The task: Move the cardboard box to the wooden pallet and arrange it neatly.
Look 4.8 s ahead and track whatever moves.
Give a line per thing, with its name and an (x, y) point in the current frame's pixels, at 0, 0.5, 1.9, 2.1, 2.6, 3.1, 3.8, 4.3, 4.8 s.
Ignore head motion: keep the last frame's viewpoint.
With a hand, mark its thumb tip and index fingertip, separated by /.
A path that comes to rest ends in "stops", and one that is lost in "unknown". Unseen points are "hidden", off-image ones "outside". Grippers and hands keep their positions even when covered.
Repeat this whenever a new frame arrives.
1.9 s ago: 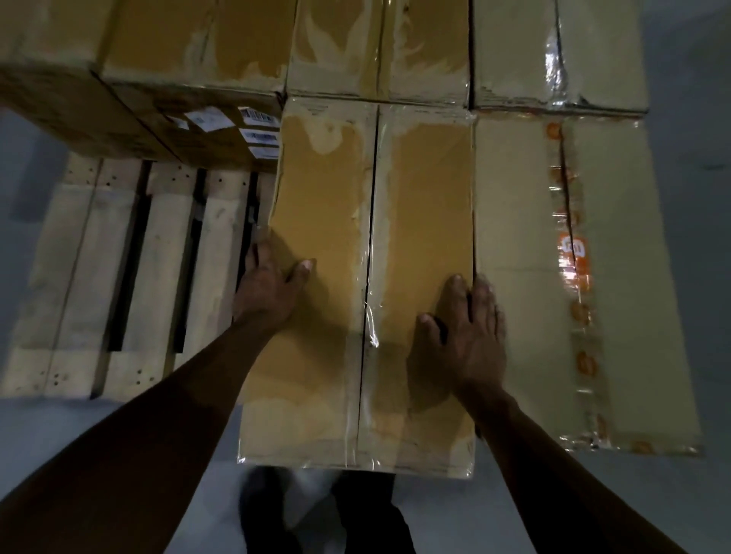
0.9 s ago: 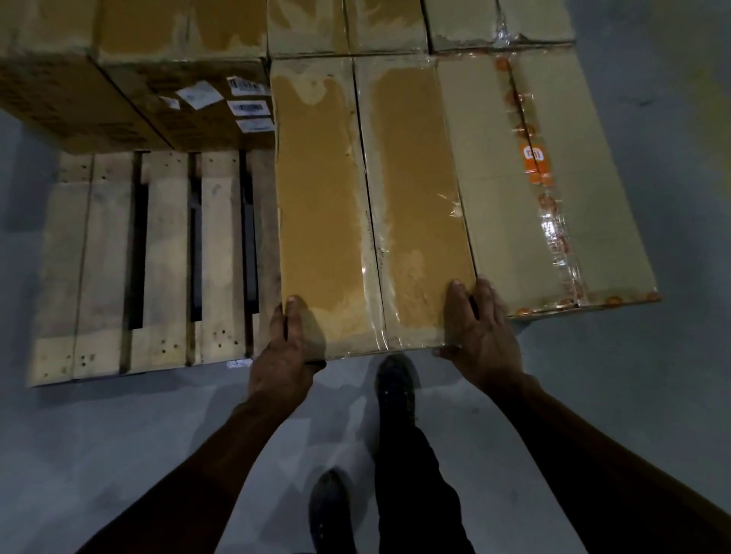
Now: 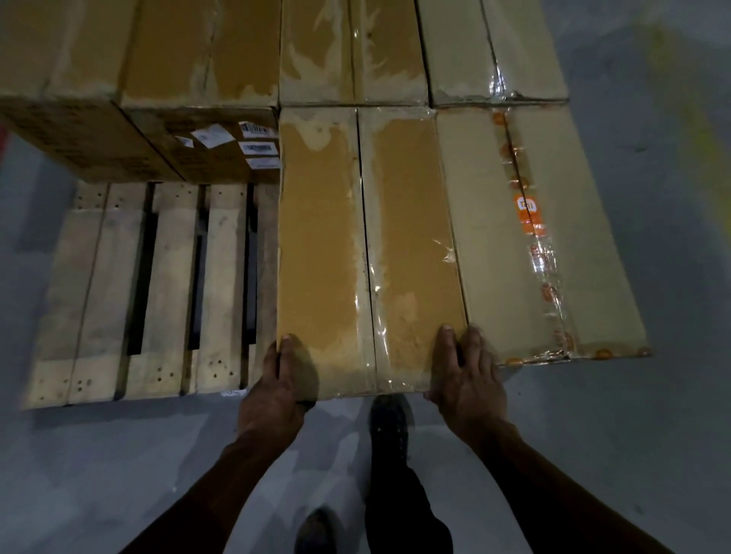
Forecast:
brown cardboard box with pale peeled patches: (368, 249) (346, 243) (346, 243) (346, 243) (346, 243) (346, 243) hidden hidden hidden
left hand: (311, 406)/(284, 337) (341, 435)/(318, 377) outside outside outside outside outside outside outside
right hand: (421, 385)/(456, 321) (469, 482)/(508, 430) outside outside outside outside outside outside outside

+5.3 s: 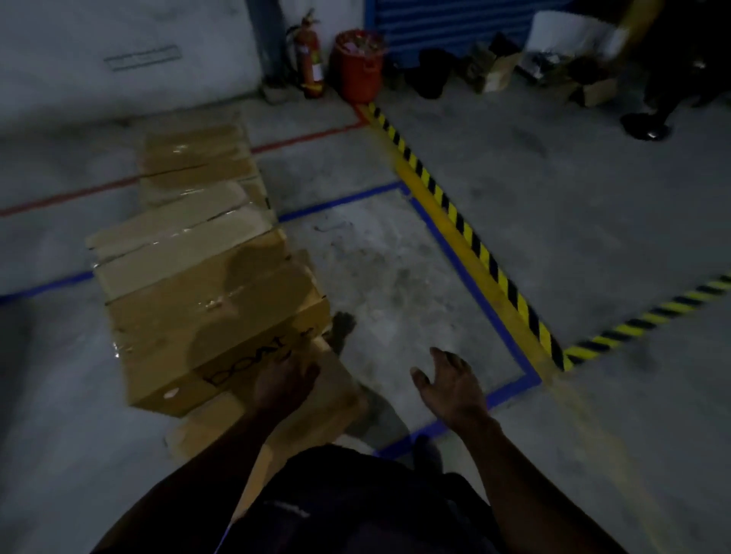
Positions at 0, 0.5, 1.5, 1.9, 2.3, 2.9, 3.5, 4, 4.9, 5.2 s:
brown cardboard box with small red mark: (217, 320) (217, 320) (217, 321) (222, 338) (223, 335) (258, 412) (273, 413) (281, 412) outside outside
left hand: (317, 364)/(302, 365) (330, 288)/(310, 300) (284, 290)/(295, 305) (277, 307)/(293, 319) (279, 317)/(291, 329) (327, 407)/(331, 436) (276, 437)/(284, 462) (263, 442)/(260, 476) unknown
right hand: (413, 367)/(435, 344) (391, 252)/(390, 235) (272, 223)/(263, 217) (266, 254)/(262, 245) (273, 261)/(266, 244) (319, 337)/(311, 316) (260, 367)/(247, 343) (253, 376)/(246, 354) outside outside

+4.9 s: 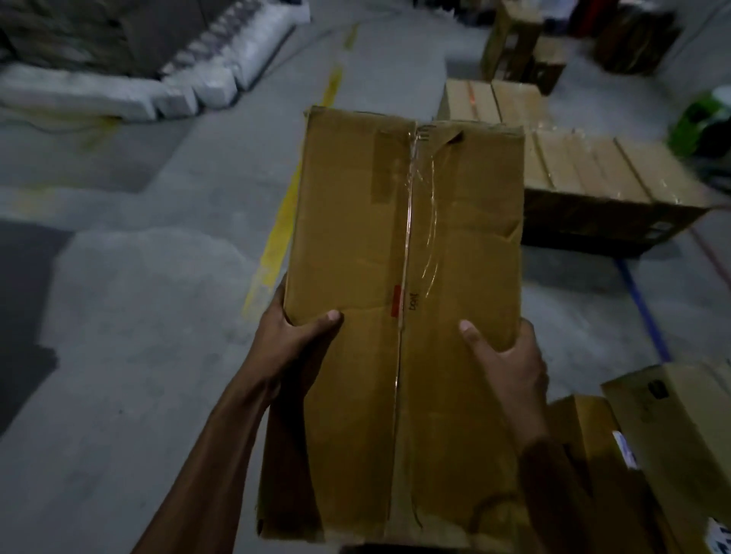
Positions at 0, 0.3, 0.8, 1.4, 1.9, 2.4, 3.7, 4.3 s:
brown cardboard box with small red mark: (402, 320) (377, 212) (335, 77) (323, 3) outside outside outside outside
left hand: (341, 312)/(306, 273) (324, 195)/(292, 172) (296, 54)/(272, 56) outside outside outside outside outside
right hand: (463, 319)/(501, 311) (431, 209)/(466, 214) (370, 64)/(402, 75) outside/(374, 9) outside outside outside outside

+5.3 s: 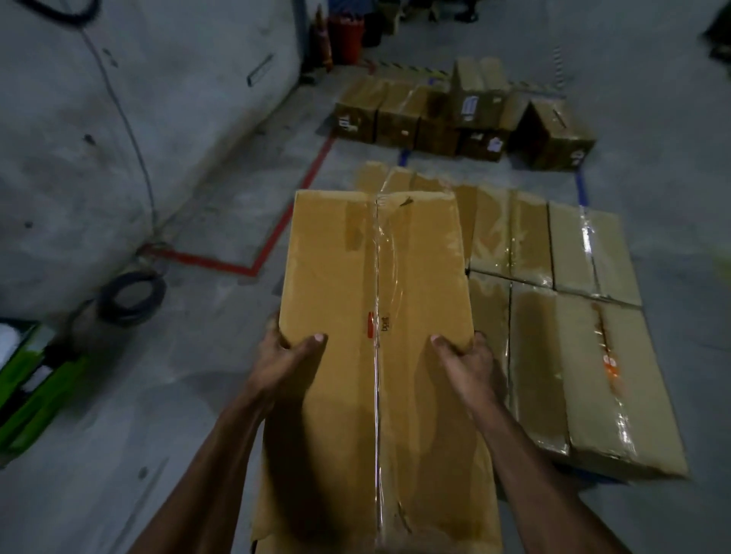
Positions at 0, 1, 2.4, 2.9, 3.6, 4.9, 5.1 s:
brown cardboard box with small red mark: (377, 356) (402, 374) (412, 363) (414, 340) (419, 333) (411, 324) (411, 324)
left hand: (331, 335)/(295, 306) (381, 305)/(363, 287) (394, 316)/(377, 294) (381, 367)/(361, 337) (382, 382)/(358, 355) (402, 469)/(398, 445) outside/(448, 539)
right hand: (437, 334)/(459, 338) (434, 321)/(446, 337) (437, 334)/(462, 327) (426, 393)/(456, 383) (436, 427)/(458, 400) (443, 532)/(471, 541) outside

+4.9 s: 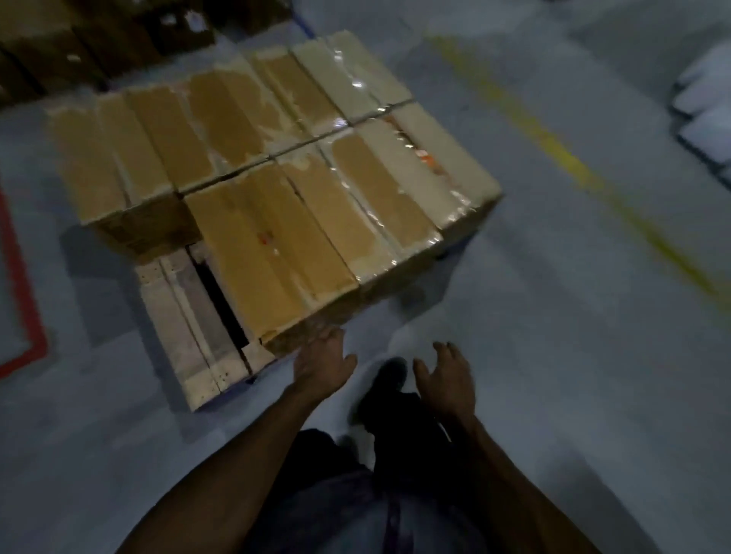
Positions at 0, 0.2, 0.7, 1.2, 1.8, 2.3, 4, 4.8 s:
left hand: (355, 352)/(337, 341) (434, 396)/(424, 359) (668, 553)/(657, 498) outside outside outside outside unknown
right hand: (417, 360)/(437, 346) (512, 433)/(536, 422) outside outside outside outside outside outside

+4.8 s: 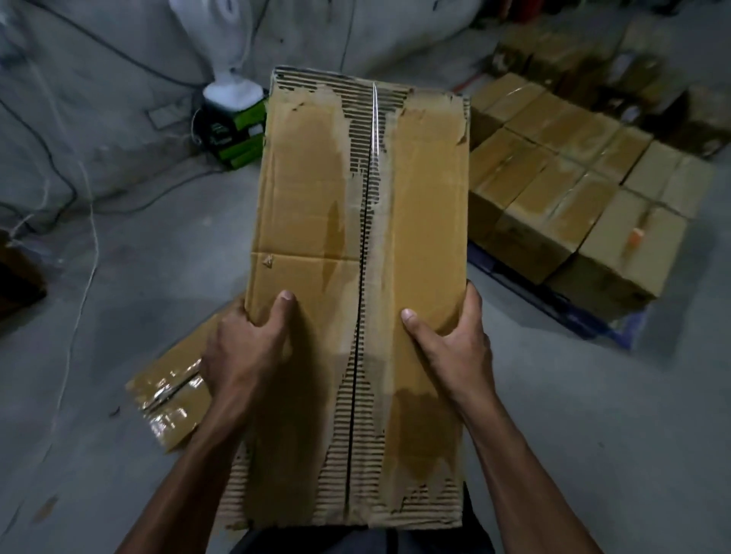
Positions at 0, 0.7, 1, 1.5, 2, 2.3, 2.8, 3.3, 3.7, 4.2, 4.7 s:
torn cardboard box with exposed corrugation: (361, 297) (495, 170) (464, 129) (429, 54) (438, 36) (443, 38) (440, 65) (439, 123) (448, 134) stops
left hand: (281, 288)/(266, 303) (443, 156)/(415, 177) (421, 112)/(406, 137) (399, 28)/(385, 54) (418, 9)/(404, 31) (425, 10)/(413, 31) (425, 52)/(414, 63) (424, 111)/(413, 119) (433, 124)/(423, 129) (439, 127)/(434, 128) (439, 127)/(434, 128)
right hand: (404, 308)/(464, 272) (533, 162)/(565, 142) (493, 118)/(521, 105) (451, 52)/(481, 50) (456, 37)/(479, 41) (458, 37)/(482, 43) (454, 59)/(473, 68) (450, 119)/(463, 128) (457, 135)/(475, 142) (460, 141)/(481, 146) (461, 140)/(480, 148)

